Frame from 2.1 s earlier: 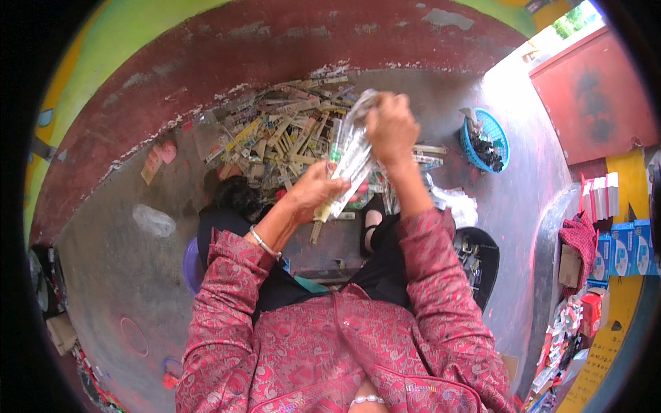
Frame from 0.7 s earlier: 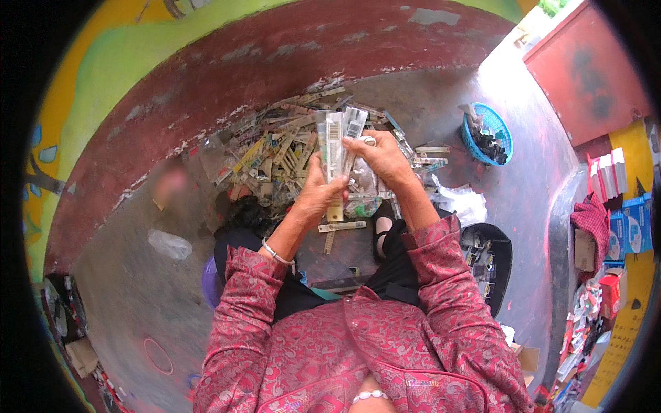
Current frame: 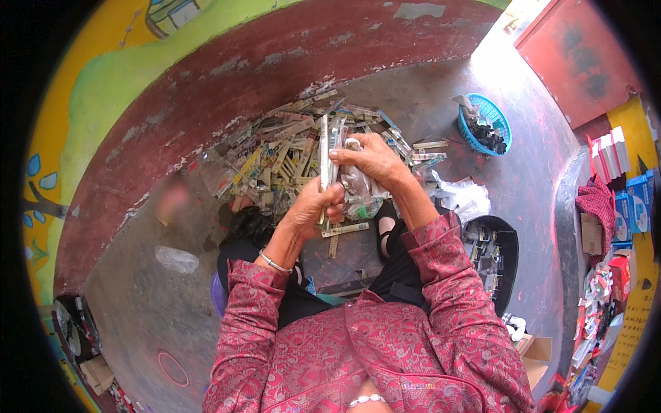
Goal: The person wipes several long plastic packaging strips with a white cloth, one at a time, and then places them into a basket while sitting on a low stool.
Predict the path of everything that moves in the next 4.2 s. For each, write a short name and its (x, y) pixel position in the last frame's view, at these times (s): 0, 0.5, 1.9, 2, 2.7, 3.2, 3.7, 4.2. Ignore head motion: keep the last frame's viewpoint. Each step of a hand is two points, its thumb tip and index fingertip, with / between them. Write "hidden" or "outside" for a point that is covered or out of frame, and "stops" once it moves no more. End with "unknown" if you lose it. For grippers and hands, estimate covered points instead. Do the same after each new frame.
white cloth: (357, 178) (364, 177) (364, 124) (370, 121) (365, 193) (360, 189) (364, 184) (368, 152)
left hand: (337, 182)/(341, 187) (334, 183)/(345, 176) (345, 208)/(352, 171) (341, 204)/(348, 167) (333, 195)/(350, 179) (332, 177)/(339, 171) (324, 170)/(337, 167) (334, 185)/(336, 169)
right hand: (333, 155)/(336, 158) (341, 147)/(341, 148) (378, 100)/(387, 101) (381, 101)/(390, 104) (338, 155)/(336, 146) (339, 150)/(340, 147) (340, 145)/(342, 143) (367, 112)/(368, 126)

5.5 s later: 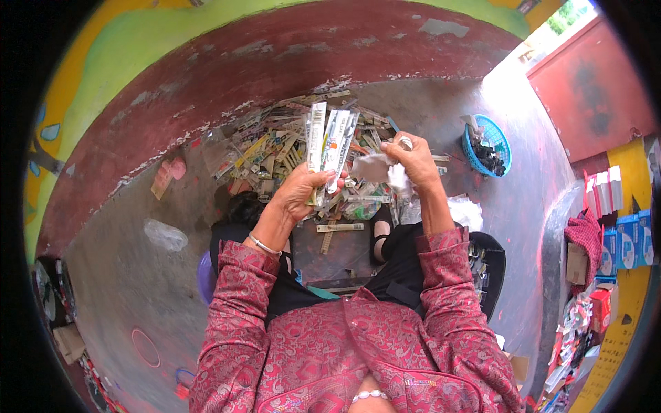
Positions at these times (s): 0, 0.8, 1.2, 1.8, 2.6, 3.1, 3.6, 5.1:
white cloth: (380, 170) (382, 155) (361, 201) (375, 190) (371, 192) (369, 191) (357, 165) (389, 186)
bunch of long plastic packaging strips: (329, 150) (356, 145) (354, 146) (352, 153) (353, 156) (343, 158) (342, 154) (351, 163)
left hand: (334, 172)/(339, 163) (304, 144)/(332, 170) (353, 179)/(351, 163) (346, 182)/(349, 162) (350, 192)/(354, 184) (343, 191)/(351, 176) (351, 188)/(357, 176) (336, 194)/(356, 194)
right hand: (386, 144)/(394, 151) (351, 180)/(350, 172) (337, 165)/(334, 175) (358, 154)/(354, 156) (355, 158)/(351, 154) (355, 152)/(352, 154) (359, 143)/(373, 137) (371, 160)/(342, 144)

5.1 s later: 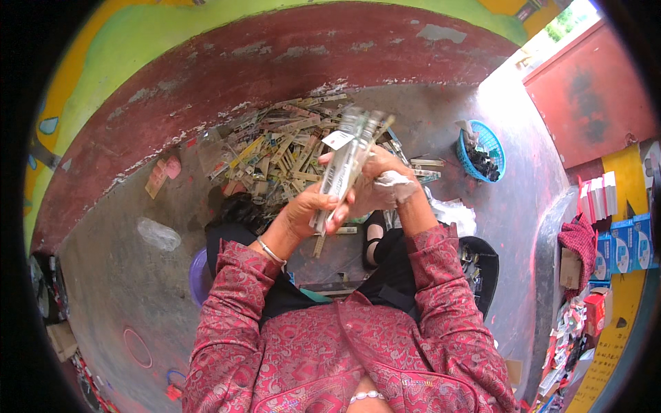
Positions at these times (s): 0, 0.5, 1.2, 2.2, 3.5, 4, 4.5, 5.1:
white cloth: (385, 189) (379, 180) (394, 155) (339, 186) (375, 165) (335, 181) (357, 187) (358, 181)
bunch of long plastic packaging strips: (347, 165) (354, 157) (339, 154) (343, 199) (333, 145) (333, 144) (327, 144) (333, 142)
left hand: (332, 196)/(352, 196) (333, 180)/(360, 187) (345, 180)/(354, 169) (350, 206)/(354, 189) (336, 168)/(346, 161) (341, 179)/(344, 167) (336, 170)/(338, 158) (346, 179)/(344, 162)
right hand: (368, 162)/(339, 147) (354, 155)/(351, 146) (388, 130)/(388, 130) (335, 150)/(342, 146) (362, 143)/(357, 144) (349, 145)/(353, 145) (349, 153)/(346, 156) (349, 153)/(349, 158)

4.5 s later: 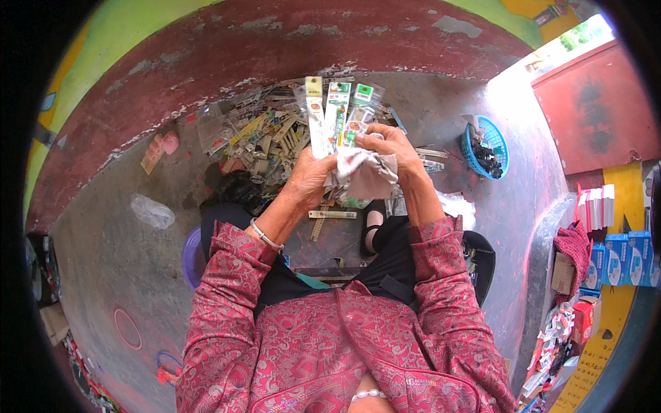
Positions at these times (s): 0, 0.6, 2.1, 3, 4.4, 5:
white cloth: (366, 171) (368, 166) (402, 114) (358, 171) (374, 142) (342, 119)
bunch of long plastic packaging strips: (337, 124) (344, 122) (323, 127) (357, 128) (317, 117) (321, 116)
left hand: (345, 152)/(348, 139) (355, 162)/(354, 144) (339, 158)/(337, 143) (359, 182)/(361, 174) (335, 130)/(336, 133) (327, 131)/(336, 127)
right hand: (360, 136)/(356, 138) (360, 136)/(359, 141) (416, 104)/(420, 111) (358, 133)/(354, 146) (374, 119)/(374, 116) (362, 117)/(362, 109)

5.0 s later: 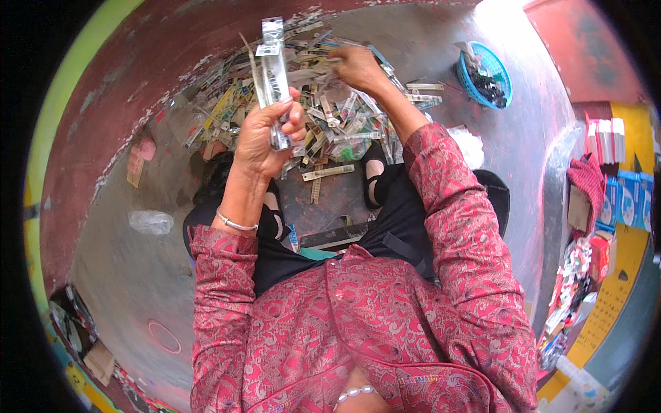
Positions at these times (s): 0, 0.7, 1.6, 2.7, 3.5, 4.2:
white cloth: (313, 72) (326, 101) stops
bunch of long plastic packaging strips: (273, 85) (274, 44) (462, 130) (432, 145) (416, 160) (421, 172)
clear plastic bag: hidden (430, 175) (430, 175) (430, 175) (430, 175) (438, 156)
left hand: (284, 100)/(295, 92) (290, 124)/(294, 126) (457, 137)/(447, 132) (456, 133)/(455, 129) (438, 114)/(436, 126) (440, 134)/(433, 145)
right hand: (333, 66)/(331, 57) (291, 65)/(280, 77) (478, 113)/(471, 122) (442, 129)/(441, 135) (424, 142)/(425, 148) (429, 159)/(429, 162)

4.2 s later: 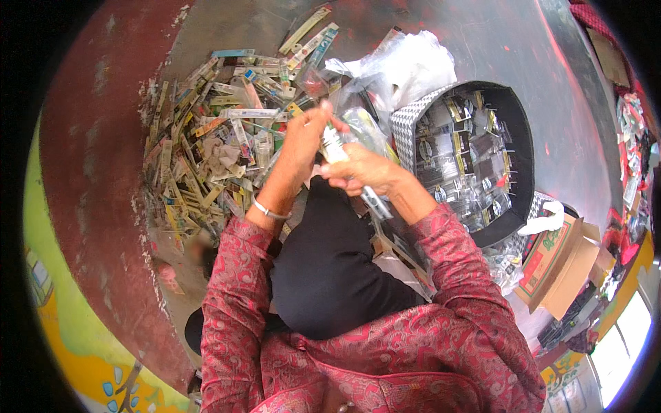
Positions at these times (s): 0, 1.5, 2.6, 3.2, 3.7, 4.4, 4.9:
bunch of long plastic packaging strips: (349, 167) (358, 138) (364, 151) (367, 161) (337, 162) stops
clear plastic bag: (362, 124) (362, 132) (362, 153) (359, 158) (326, 154) stops
wide clear flat packet: hidden hidden hidden (333, 106) (333, 106) (333, 106) (346, 68)
left hand: (329, 108)/(336, 125) (329, 138)/(347, 127) (338, 129)/(357, 114) (236, 193)/(243, 176) (235, 273)/(233, 265) (240, 288)/(230, 263) (244, 285)/(236, 262)
right hand: (325, 174)/(331, 173) (362, 156)/(365, 148) (380, 207)/(386, 205) (376, 193)/(382, 191) (328, 79)/(335, 86) (254, 137)/(260, 131) (317, 50)/(320, 61)

